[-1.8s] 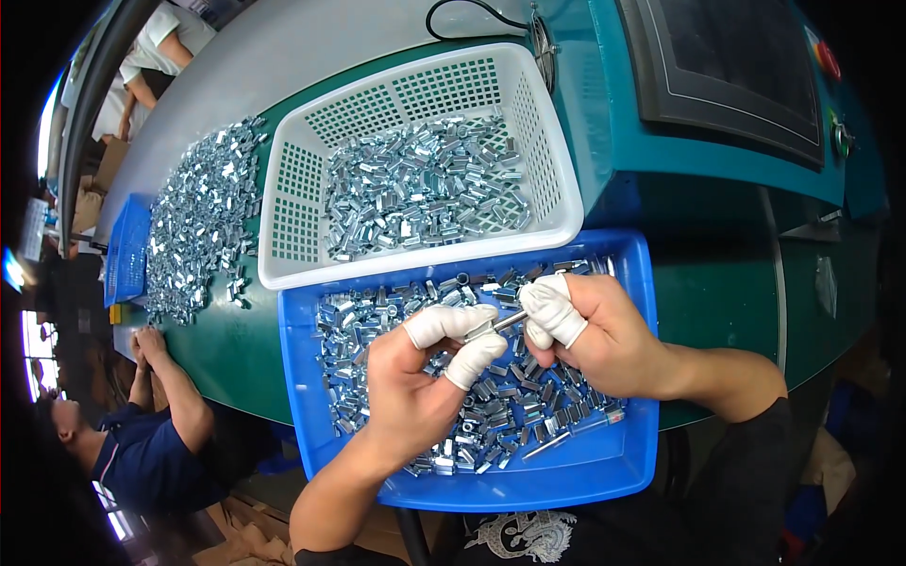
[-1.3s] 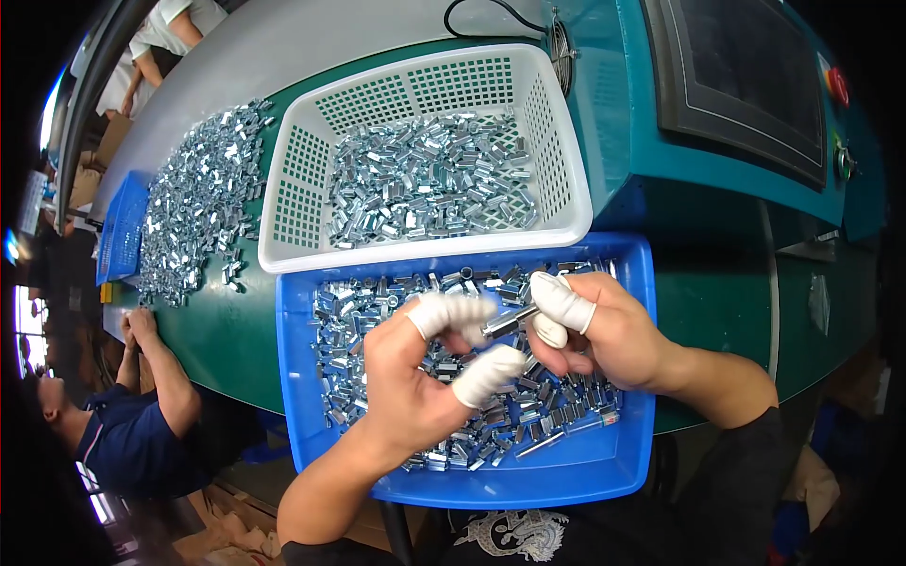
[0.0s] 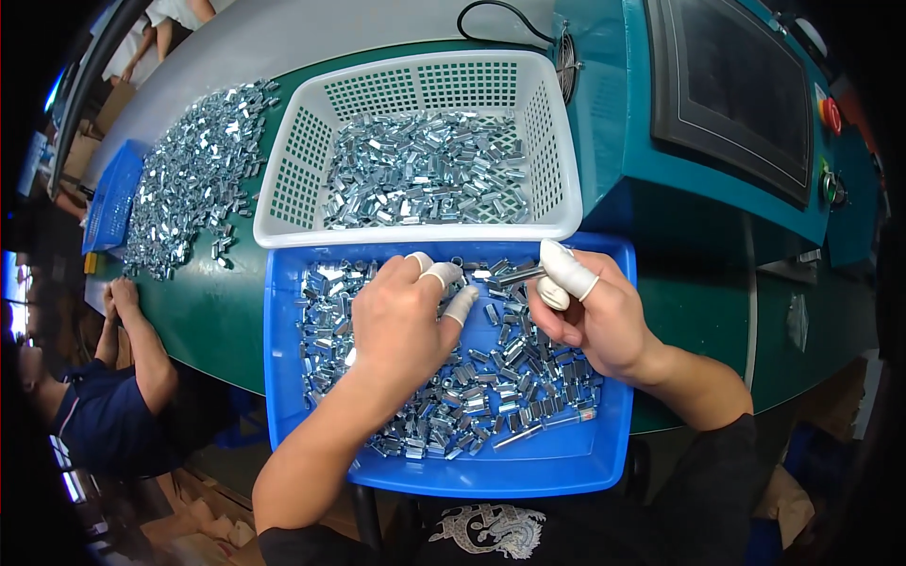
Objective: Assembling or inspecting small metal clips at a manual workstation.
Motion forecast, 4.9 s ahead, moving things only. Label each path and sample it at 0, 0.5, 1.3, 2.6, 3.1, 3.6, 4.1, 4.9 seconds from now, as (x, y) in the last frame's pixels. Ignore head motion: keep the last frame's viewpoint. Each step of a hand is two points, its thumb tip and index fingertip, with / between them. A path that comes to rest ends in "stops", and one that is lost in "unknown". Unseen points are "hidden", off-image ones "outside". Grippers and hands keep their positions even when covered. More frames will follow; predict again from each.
steel gauge pin: (524, 276) (516, 285) (504, 297) (512, 321) (518, 297) (524, 271) (515, 283) (503, 310)
small silver sleeve nut: hidden hidden (476, 305) (498, 324) (502, 337) hidden hidden hidden
left hand: (461, 289)/(454, 274) (457, 296)/(450, 283) (467, 310)/(474, 291) (490, 339)/(484, 301) (506, 353)/(502, 312) (413, 255)/(407, 225) (454, 306)/(446, 292) (483, 323)/(487, 310)
right hand: (553, 244)/(546, 306) (546, 251)/(545, 320) (522, 274)/(529, 321) (513, 288)/(539, 357) (513, 294)/(546, 368) (553, 241)/(547, 304) (546, 250)/(548, 314) (516, 295)/(524, 340)

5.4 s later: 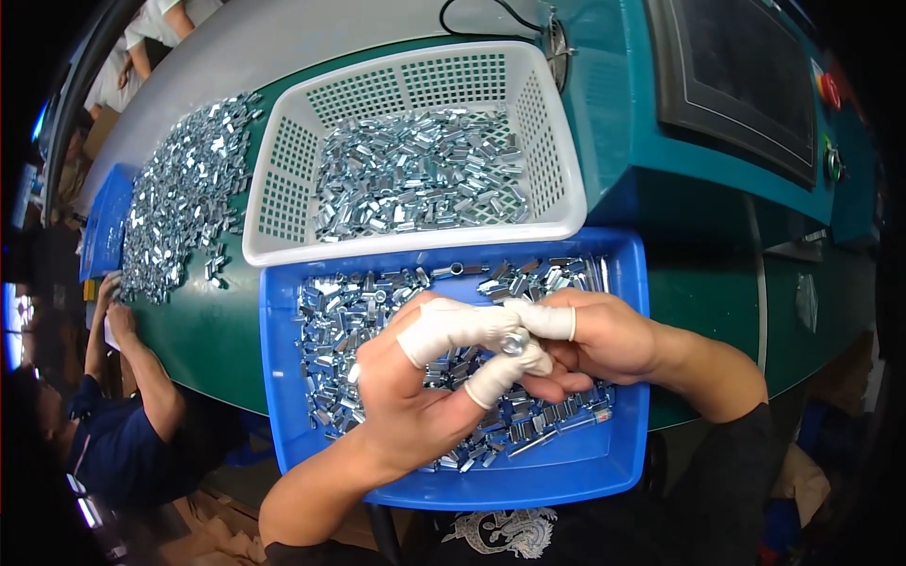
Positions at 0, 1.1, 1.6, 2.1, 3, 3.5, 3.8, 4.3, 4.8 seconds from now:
steel gauge pin: hidden (516, 291) (526, 288) (525, 310) (532, 320) (536, 311) (530, 303) (519, 290) (520, 282)
small silver sleeve nut: hidden hidden (481, 305) (495, 319) (512, 332) (512, 317) (508, 341) (474, 300) hidden
left hand: (517, 355)/(507, 320) (474, 342)/(470, 315) (482, 325)/(460, 305) (502, 339)/(496, 312) (512, 346)/(508, 330) (504, 330)/(490, 330) (517, 348)/(487, 339) (475, 306)/(458, 300) (461, 285)/(443, 281)
right hand: (517, 296)/(538, 372) (544, 251)/(548, 314) (555, 247)/(558, 310) (546, 285)/(547, 326) (546, 298)/(542, 339) (549, 283)/(546, 339) (519, 291)/(531, 369) (540, 256)/(555, 329) (555, 240)/(556, 311)

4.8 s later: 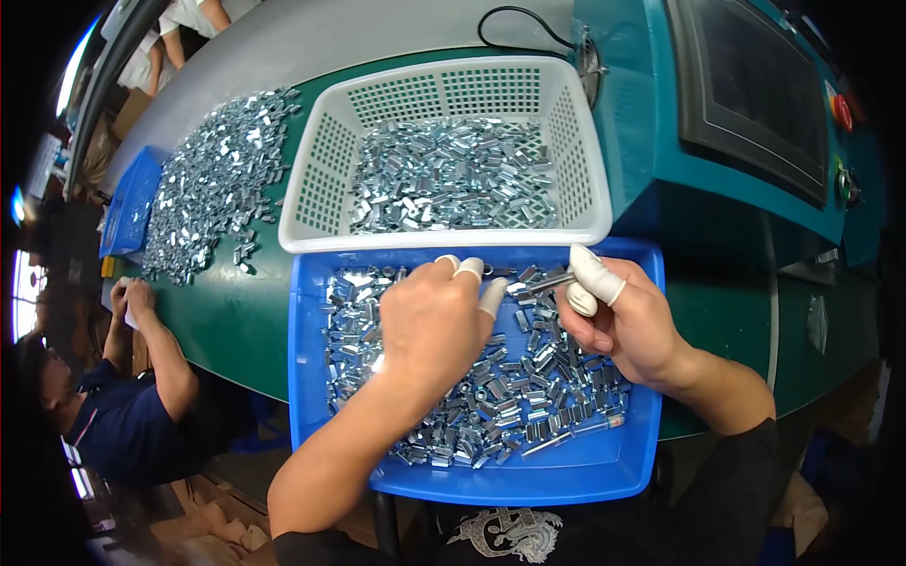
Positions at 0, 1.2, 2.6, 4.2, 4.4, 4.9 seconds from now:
steel gauge pin: (548, 283) (560, 296) hidden (551, 284) (548, 288) (541, 301)
small silver sleeve nut: hidden (533, 306) (541, 322) (435, 224) hidden hidden
left hand: (491, 284)/(474, 279) (533, 323)/(531, 294) (545, 340)/(531, 317) (468, 251)/(449, 230) (465, 264)/(456, 253) (477, 305)/(483, 283)
right hand: (583, 245)/(580, 312) (585, 269)/(583, 322) (555, 276)/(554, 356) (574, 251)/(588, 329) (575, 251)/(588, 328) (568, 261)/(578, 334)

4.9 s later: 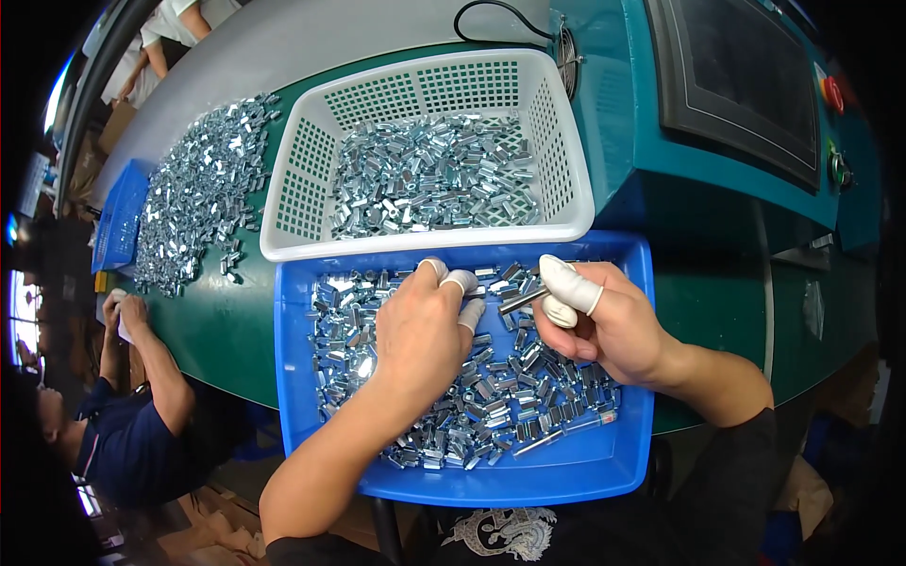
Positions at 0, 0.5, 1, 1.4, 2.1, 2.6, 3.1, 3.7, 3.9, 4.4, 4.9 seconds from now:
steel gauge pin: (524, 300) (522, 296) (523, 317) (529, 306) (535, 280) (537, 284) (543, 285) (542, 310) (543, 301) hidden hidden
small silver sleeve nut: hidden (488, 305) (506, 325) (505, 318) (486, 284) hidden hidden hidden hidden hidden hidden
small silver sleeve nut: hidden hidden hidden hidden hidden hidden (506, 299) (514, 313) (516, 318) (522, 322) (522, 323)
left hand: (462, 305)/(468, 283) (482, 321)/(482, 296) (504, 340)/(508, 315) (513, 339)/(492, 308) (485, 295)/(474, 266) (477, 341)/(471, 316) (513, 321)/(501, 298) (528, 334)/(518, 318) (534, 335)/(516, 310) (523, 335)/(515, 303) (524, 337)/(511, 303)
right hand: (549, 258)/(563, 332) (547, 272)/(558, 329) (541, 290)/(549, 349) (550, 265)/(560, 338) (562, 248)/(567, 320) (568, 240)/(566, 315) (573, 249)/(573, 315) (553, 285)/(563, 338) (555, 274)/(560, 331) (540, 275)/(540, 344) (537, 273)/(551, 345)

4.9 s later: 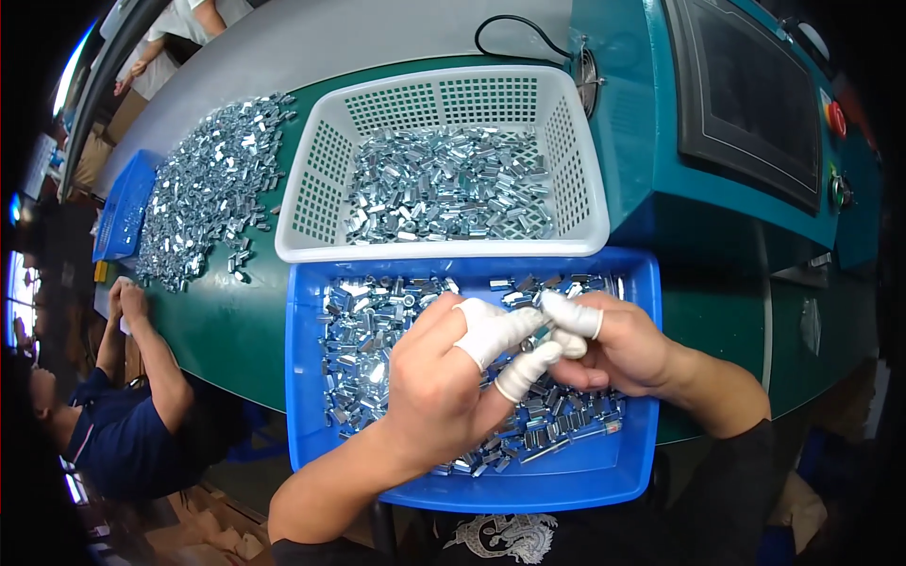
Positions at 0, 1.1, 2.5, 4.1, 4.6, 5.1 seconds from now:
steel gauge pin: hidden (560, 297) (552, 333) (551, 297) (554, 301) (560, 305)
left hand: (542, 348)/(533, 315) (528, 347)/(527, 316) (544, 351)/(535, 327) (422, 237)/(409, 214) (495, 352)/(486, 334) (537, 332)/(529, 303)
right hand: (555, 286)/(566, 357) (587, 261)/(589, 329) (563, 312)/(570, 358) (578, 262)/(585, 334) (580, 264)/(578, 331) (585, 273)/(581, 329)

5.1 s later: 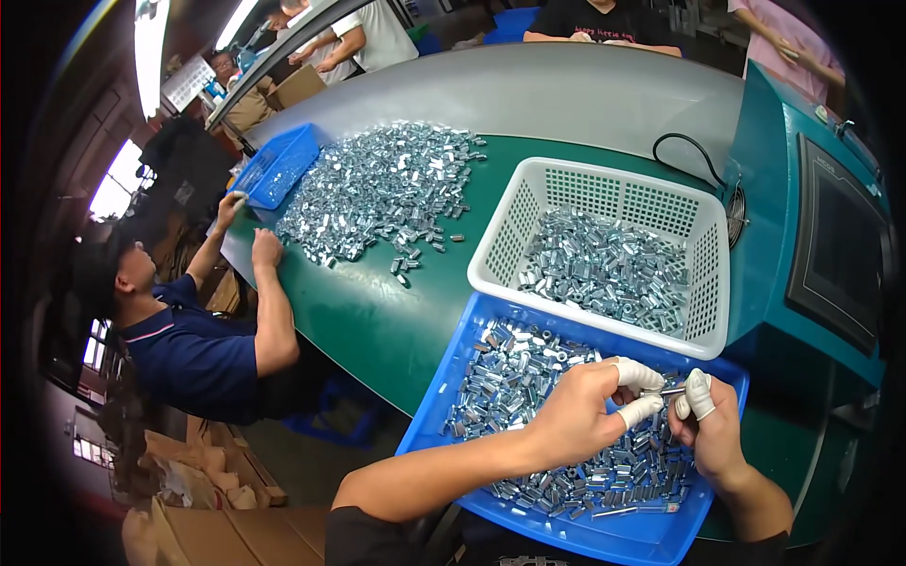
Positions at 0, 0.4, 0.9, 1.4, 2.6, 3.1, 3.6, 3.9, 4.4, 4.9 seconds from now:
left hand: (654, 405)/(655, 383) (651, 413)/(653, 397) (659, 414)/(656, 386) (657, 415)/(661, 396) (590, 384)/(595, 377) (633, 385)/(634, 365) (649, 402)/(654, 382) (650, 408)/(653, 392) stops
right hand: (698, 371)/(681, 413) (690, 384)/(674, 425) (688, 385)/(673, 424) (679, 373)/(669, 424) (703, 362)/(686, 413) (706, 361)/(688, 405) (699, 373)/(680, 411) (692, 380)/(678, 421) unknown

